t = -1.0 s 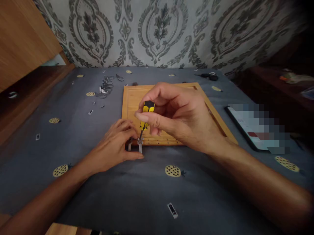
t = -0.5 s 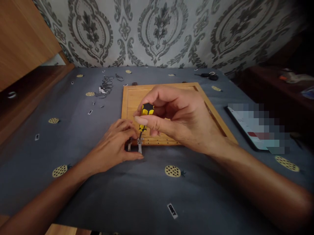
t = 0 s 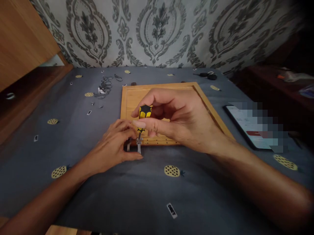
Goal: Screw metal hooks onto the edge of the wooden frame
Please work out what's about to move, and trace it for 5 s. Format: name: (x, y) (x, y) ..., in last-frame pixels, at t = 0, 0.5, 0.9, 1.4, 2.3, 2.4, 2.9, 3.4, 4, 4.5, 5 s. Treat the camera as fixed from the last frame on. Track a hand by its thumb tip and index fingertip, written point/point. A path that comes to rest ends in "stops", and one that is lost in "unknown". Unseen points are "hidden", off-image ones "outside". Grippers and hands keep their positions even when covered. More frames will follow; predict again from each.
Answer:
right hand: (130, 123)/(142, 119) (129, 126)/(141, 117) (133, 122)/(134, 115) (133, 121)/(134, 115) (133, 121)/(135, 116) (133, 121)/(133, 112) (130, 123)/(142, 114) (132, 124)/(144, 116) (134, 125)/(139, 115) (133, 125)/(141, 118) (133, 126)/(142, 121)

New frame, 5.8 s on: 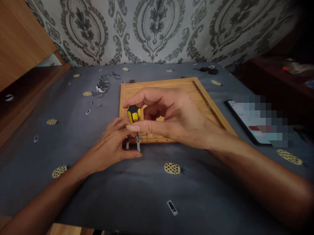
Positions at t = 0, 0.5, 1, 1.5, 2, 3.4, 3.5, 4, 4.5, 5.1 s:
yellow and black screwdriver: (134, 118) (134, 116) (137, 111) (137, 111) (136, 113) (135, 118) (136, 116) (137, 114) (139, 116) (138, 114)
right hand: (127, 129)/(132, 118) (129, 126)/(137, 127) (124, 122)/(145, 116) (122, 121)/(145, 115) (124, 122)/(141, 113) (122, 125)/(144, 123) (124, 122)/(145, 121) (132, 117)/(134, 117) (126, 128)/(139, 112) (130, 122)/(139, 120)

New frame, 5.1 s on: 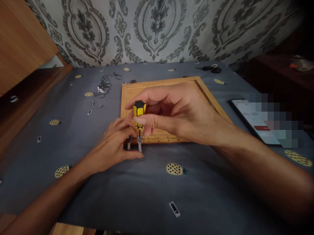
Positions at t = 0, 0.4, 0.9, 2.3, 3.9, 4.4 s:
right hand: (131, 122)/(140, 121) (130, 121)/(143, 117) (126, 122)/(143, 117) (124, 119)/(145, 109) (124, 129)/(150, 125) (131, 119)/(147, 125)

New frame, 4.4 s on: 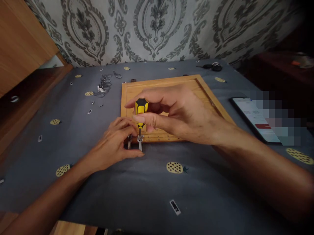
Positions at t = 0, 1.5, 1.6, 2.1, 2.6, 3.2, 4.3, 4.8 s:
yellow and black screwdriver: (141, 112) (141, 115) (142, 114) (142, 115) (142, 115) (143, 118) (142, 116) (150, 102)
right hand: (131, 117)/(148, 123) (127, 126)/(153, 121) (128, 125)/(156, 119) (129, 129)/(140, 126) (129, 125)/(153, 120) (128, 125)/(154, 123) (125, 122)/(153, 118) (127, 110)/(150, 110)

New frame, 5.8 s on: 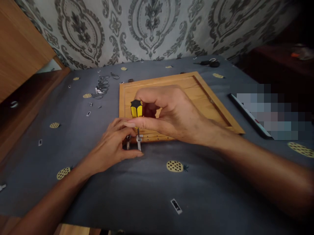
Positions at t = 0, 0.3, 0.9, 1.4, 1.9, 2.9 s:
yellow and black screwdriver: (137, 113) (136, 113) (137, 113) (137, 113) (144, 102) (138, 103)
right hand: (123, 119)/(150, 118) (122, 120)/(146, 120) (122, 119)/(151, 116) (123, 120)/(148, 119) (123, 103)/(148, 109) (145, 105)/(138, 102)

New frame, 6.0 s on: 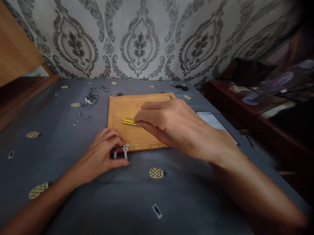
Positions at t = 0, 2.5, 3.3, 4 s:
yellow and black screwdriver: (132, 123) hidden (140, 122) (140, 122)
small metal screw: (89, 117) hidden (136, 141) (136, 153)

